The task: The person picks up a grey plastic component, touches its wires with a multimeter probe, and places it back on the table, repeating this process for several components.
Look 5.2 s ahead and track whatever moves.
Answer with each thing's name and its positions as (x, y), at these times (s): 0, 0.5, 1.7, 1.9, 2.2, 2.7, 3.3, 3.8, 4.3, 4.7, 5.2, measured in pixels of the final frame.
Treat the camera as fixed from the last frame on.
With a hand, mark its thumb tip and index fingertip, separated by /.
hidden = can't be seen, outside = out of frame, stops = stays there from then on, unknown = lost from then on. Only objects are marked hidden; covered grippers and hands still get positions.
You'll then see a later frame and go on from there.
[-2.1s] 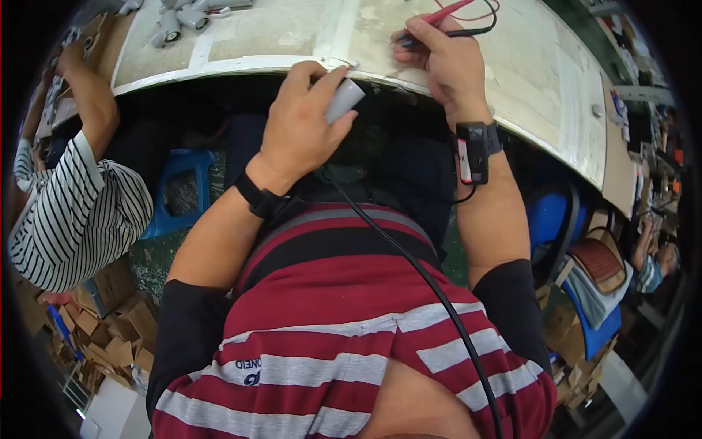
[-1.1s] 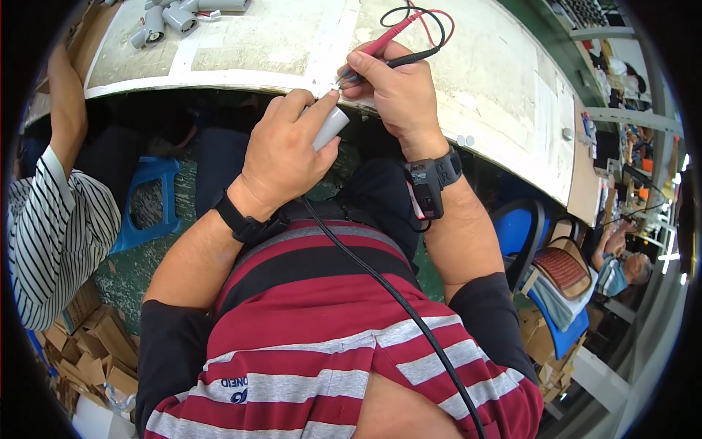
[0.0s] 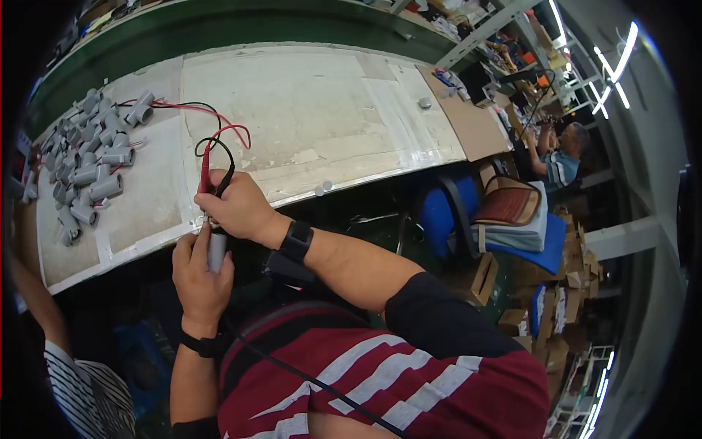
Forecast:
red and black test probes: (212, 191) (213, 181) (247, 137) (275, 140) (305, 132) (319, 150) (312, 132) (305, 132) (312, 118) (302, 137) (233, 163)
grey plastic wired component: (217, 251) hidden (164, 230) (127, 199) (124, 199) stops
grey plastic wired component: (404, 35) (404, 35) (404, 35) (404, 35) (404, 35) (404, 35) (335, 16) (331, 15) (368, 30) (225, 233) (187, 261)
right hand: (200, 199)/(206, 201) (201, 197)/(206, 199) (225, 147)/(224, 151) (257, 147)/(257, 150) (288, 138)/(287, 144) (311, 158)/(310, 161) (303, 136)/(303, 141) (300, 137)/(306, 145) (297, 125)/(297, 131) (287, 137)/(284, 145) (219, 168)/(218, 170)

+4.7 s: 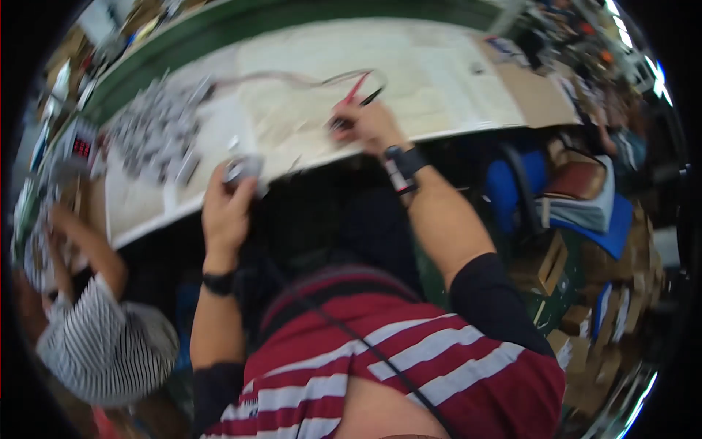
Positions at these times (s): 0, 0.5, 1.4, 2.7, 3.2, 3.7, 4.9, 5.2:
red and black test probes: (353, 105) (285, 132) (256, 150) (254, 152) (256, 152) (262, 153) (250, 160) (251, 156)
grey plastic wired component: (244, 171) (247, 212) (241, 212) (244, 212) (247, 212) (242, 204) stops
left hand: (250, 180)/(244, 163) (273, 205)/(255, 195) (265, 207)/(249, 190) (267, 205)/(250, 188) (269, 205)/(249, 187) (267, 207)/(250, 191) stops
right hand: (338, 106)/(336, 114) (271, 138)/(272, 140) (243, 162)/(245, 161) (241, 167)/(246, 166) (242, 166)/(247, 166) stops

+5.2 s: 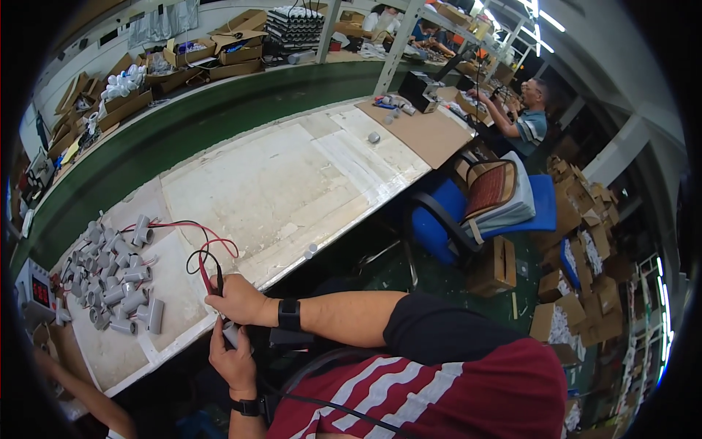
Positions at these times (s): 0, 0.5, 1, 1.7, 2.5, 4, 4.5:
red and black test probes: (213, 286) (213, 298) (217, 296) (228, 286) (219, 283) (216, 284) (225, 286)
left hand: (239, 330)/(220, 317) (236, 330)/(219, 318) (244, 333)/(215, 321) (255, 328)/(229, 316) (246, 332)/(227, 314) (240, 333)/(225, 318) (249, 333)/(232, 316)

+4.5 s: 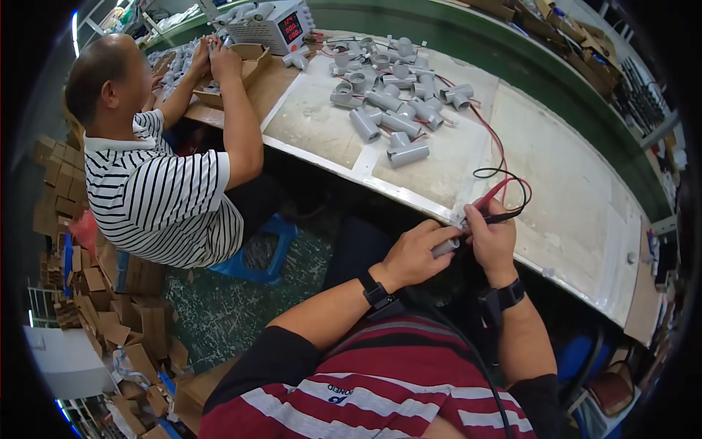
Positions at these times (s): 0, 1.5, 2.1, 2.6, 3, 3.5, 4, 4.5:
red and black test probes: (487, 211) (543, 220) (545, 224) (519, 206) (516, 202) (525, 199) (532, 206) (511, 217)
grey plastic wired component: (445, 247) (438, 224) (419, 261) (405, 255) (413, 250) (408, 248) (428, 255) (438, 251)
left hand: (450, 255)/(459, 231) (447, 230)/(448, 215) (421, 227)/(436, 243) (409, 226)/(419, 232) (413, 220)/(423, 224) (412, 220)/(420, 220) (439, 231)/(441, 231) (448, 226)/(453, 228)
right hand: (470, 208)/(470, 212) (528, 213)/(529, 215) (529, 220)/(527, 223) (510, 206)/(511, 208) (505, 204)/(508, 205) (511, 201)/(510, 202) (522, 198)/(521, 196) (513, 217)/(508, 214)

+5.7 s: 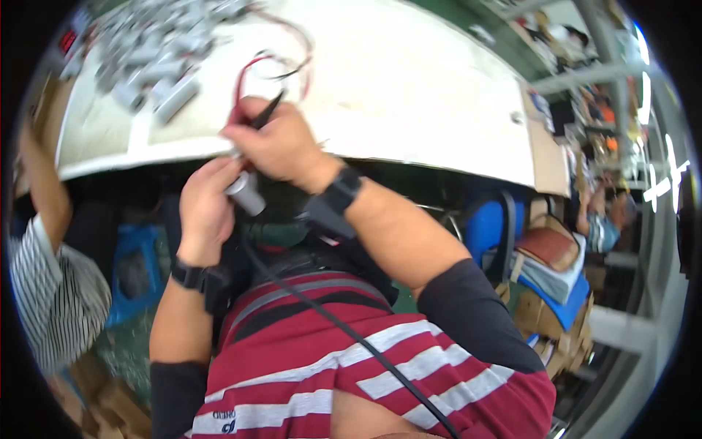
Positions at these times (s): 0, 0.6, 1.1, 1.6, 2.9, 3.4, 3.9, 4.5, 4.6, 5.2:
red and black test probes: (248, 121) (267, 113) (265, 119) (266, 128) (409, 86) (406, 109) (410, 110) (407, 109) (421, 112) (435, 91)
grey plastic wired component: (246, 194) (260, 185) (257, 190) (260, 190) outside hidden hidden hidden hidden hidden
grey plastic wired component: (483, 35) (483, 35) (483, 35) (483, 35) (483, 35) (483, 35) (483, 35) outside outside (160, 73)
left hand: (234, 162)/(246, 157) (246, 150)/(252, 142) (248, 158)/(260, 155) (252, 163)/(262, 158) outside unknown
right hand: (229, 130)/(238, 127) (245, 121)/(252, 113) (240, 132)/(247, 126) (242, 139)/(248, 136) (396, 90)/(396, 100) (393, 109)/(390, 119) (399, 111)/(398, 121) (397, 113)/(400, 121) (404, 111)/(406, 119) (417, 88)/(418, 92)

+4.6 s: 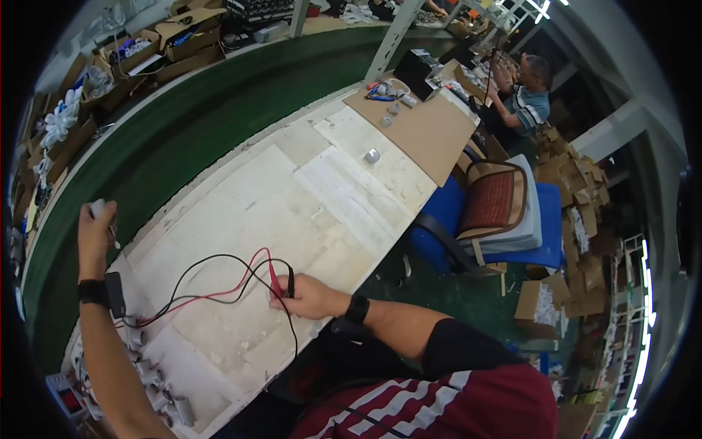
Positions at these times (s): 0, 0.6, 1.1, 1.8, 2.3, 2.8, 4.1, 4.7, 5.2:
red and black test probes: (282, 288) (276, 249) (276, 270) (269, 283) (270, 292) (232, 357) (221, 376) (231, 365) (226, 378)
grey plastic wired component: (98, 209) outside (211, 406) (203, 372) (211, 378) (249, 404) (252, 396) (261, 378) (259, 392)
left hand: (106, 213)/(103, 210) outside (217, 413)/(196, 399) (218, 382)/(194, 365) (219, 384)/(197, 367) (244, 412)/(236, 397) (243, 406)/(243, 394) (250, 390)/(257, 376) (244, 396)/(252, 381)
right hand: (271, 307)/(278, 304) (263, 264)/(268, 258) (261, 280)/(268, 278) (258, 300)/(263, 295) (256, 307)/(259, 303) (224, 369)/(223, 363) (220, 385)/(223, 379) (228, 381)/(234, 378) (230, 393)/(230, 383)

